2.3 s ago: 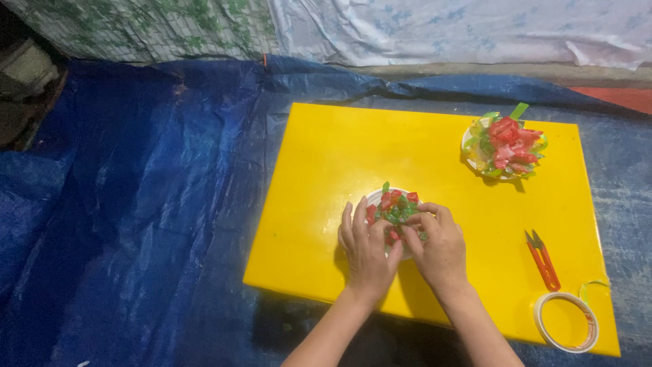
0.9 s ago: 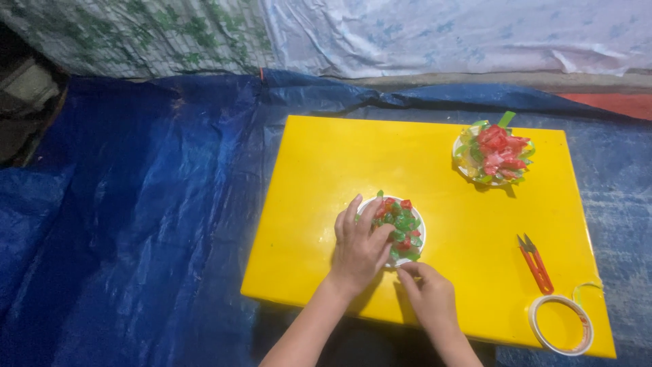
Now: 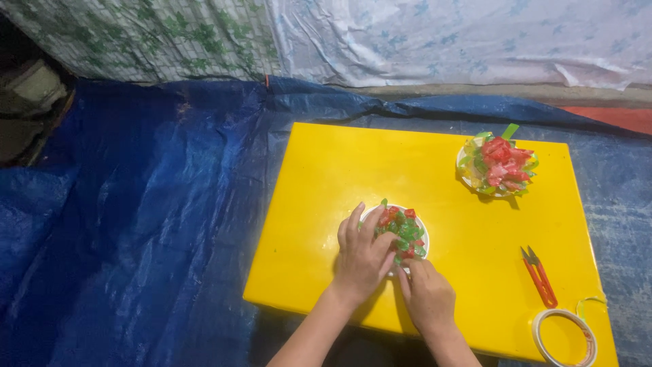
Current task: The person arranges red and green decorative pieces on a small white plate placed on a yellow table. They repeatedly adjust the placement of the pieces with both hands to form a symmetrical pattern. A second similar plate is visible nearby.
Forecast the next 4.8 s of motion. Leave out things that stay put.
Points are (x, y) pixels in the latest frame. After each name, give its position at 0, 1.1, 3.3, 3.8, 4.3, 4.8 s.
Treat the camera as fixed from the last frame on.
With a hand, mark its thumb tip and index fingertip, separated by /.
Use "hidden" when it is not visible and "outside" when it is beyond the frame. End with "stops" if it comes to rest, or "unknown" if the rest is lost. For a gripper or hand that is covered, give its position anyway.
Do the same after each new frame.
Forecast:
white plate with red and green ribbon flower: (396, 236) (396, 233) (386, 227) stops

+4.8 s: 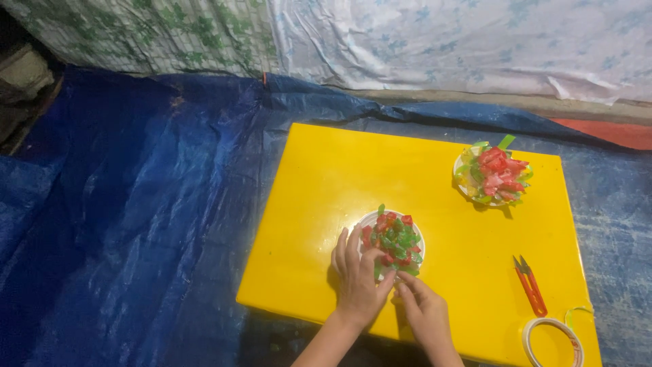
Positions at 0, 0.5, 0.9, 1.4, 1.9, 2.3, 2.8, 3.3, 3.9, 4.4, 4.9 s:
left hand: (395, 270)/(382, 255) (397, 268)/(382, 261) (393, 268)/(380, 256) (394, 268)/(379, 254) (397, 272)/(381, 258) (352, 249)/(350, 236) (349, 240)/(352, 225) (357, 223)/(362, 206) (355, 215)/(360, 205) (353, 217)/(360, 207) (350, 233)/(352, 218)
right hand: (401, 288)/(398, 276) (400, 289)/(398, 271) (426, 267)/(426, 261) (401, 278)/(403, 268) (397, 277)/(402, 268) (396, 276)/(402, 272) (399, 280)/(406, 275) (399, 280)/(409, 277) (400, 280)/(411, 282) (426, 269)/(427, 266) (437, 254)/(435, 243)

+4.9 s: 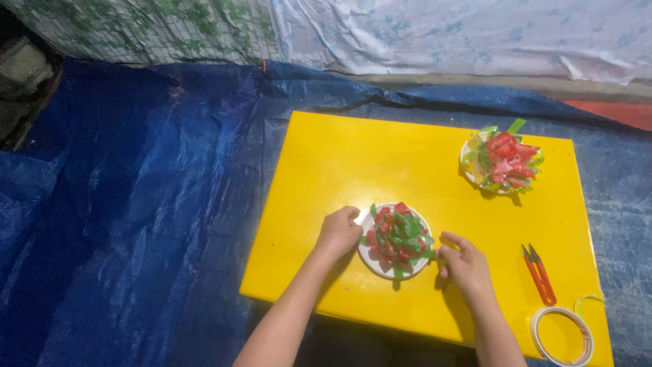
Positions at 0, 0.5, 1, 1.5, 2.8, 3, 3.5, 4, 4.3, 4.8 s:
left hand: (354, 227)/(356, 211) (372, 264)/(361, 259) (368, 262)/(356, 256) (362, 247)/(354, 238) (403, 244)/(406, 238) (383, 234)/(386, 229) (374, 241)/(377, 232) (383, 234)/(382, 227) (383, 236)/(383, 229) (375, 237)/(377, 232)
right hand: (445, 247)/(443, 236) (439, 225)/(431, 214) (436, 243)/(435, 235) (438, 244)/(438, 232) (434, 247)/(436, 235) (436, 244)/(436, 234) (414, 230)/(412, 222) (402, 246)/(405, 234) (399, 242)/(403, 236) (420, 223)/(418, 219)

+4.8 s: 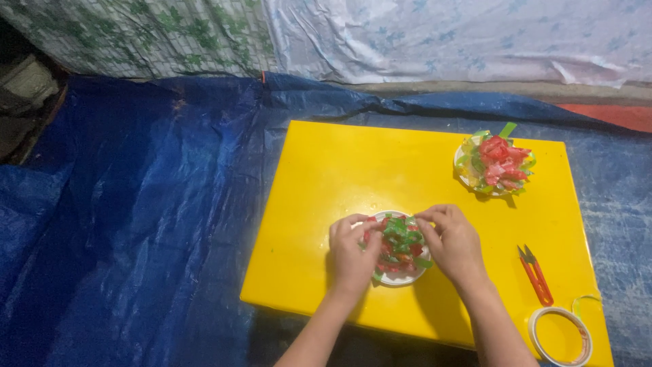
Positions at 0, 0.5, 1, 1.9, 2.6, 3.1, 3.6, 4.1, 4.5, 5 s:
white plate with red and green ribbon flower: (394, 248) (394, 253) (398, 247) (400, 230) (402, 237) (396, 242) stops
left hand: (377, 237)/(379, 232) (365, 223)/(368, 218) (354, 227)/(355, 219) (368, 192)/(369, 179) (395, 238)/(395, 229) (388, 235)/(388, 227) (386, 234)/(390, 229) (388, 230)/(392, 221) (379, 239)/(384, 229) (380, 236)/(387, 230)
right hand: (420, 223)/(418, 220) (417, 227)/(414, 221) (448, 247)/(444, 247) (422, 260)/(417, 257) (429, 244)/(428, 239) (418, 231)/(417, 226) (403, 238)/(413, 240) (403, 235)/(414, 239) (431, 233)/(434, 234) (414, 236)/(412, 232)

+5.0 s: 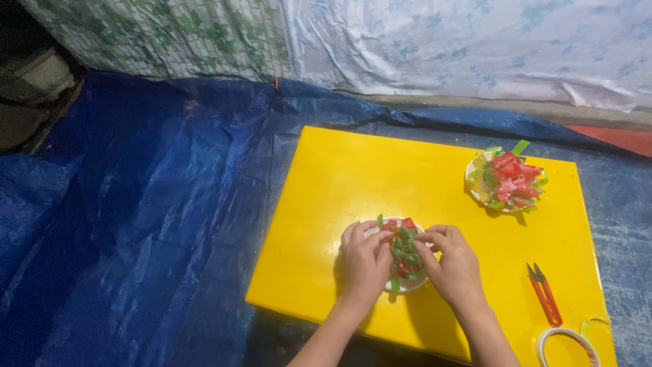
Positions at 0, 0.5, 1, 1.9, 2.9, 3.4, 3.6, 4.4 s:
left hand: (384, 245)/(391, 239) (382, 246)/(387, 242) (391, 246)/(397, 241) (387, 244)/(392, 243) (393, 245)/(398, 241) (390, 254)/(395, 246) (397, 263)/(396, 255) (405, 259)/(404, 251)
right hand: (418, 246)/(417, 242) (420, 242)/(419, 236) (426, 249)/(424, 242) (417, 240)/(415, 232) (411, 243)/(421, 253) (440, 247)/(442, 253) (439, 260)/(440, 259) (417, 267)/(420, 260)

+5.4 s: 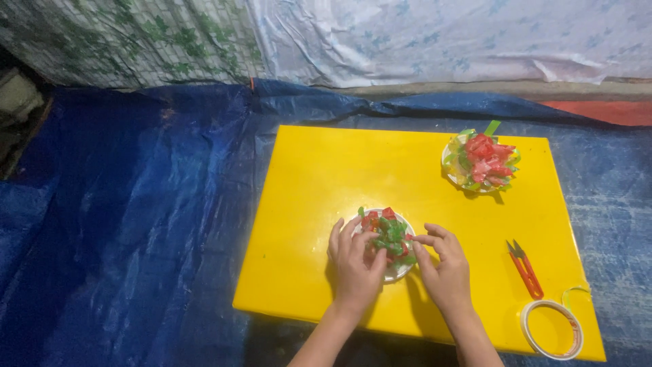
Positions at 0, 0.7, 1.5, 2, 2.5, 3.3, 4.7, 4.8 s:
white plate with red and green ribbon flower: (381, 245) (388, 236) (394, 240) (389, 236) stops
left hand: (383, 250)/(377, 240) (345, 224)/(340, 203) (355, 236)/(347, 223) (355, 241)/(344, 227) (355, 245)/(341, 224) (347, 216)/(349, 196) (358, 237)/(349, 225) (352, 242)/(345, 227)
right hand: (416, 247)/(415, 242) (424, 260)/(428, 250) (436, 244)/(445, 233) (432, 243)/(434, 235) (423, 251)/(424, 243) (434, 247)/(428, 247) (425, 237)/(428, 235) (428, 236)/(428, 235)

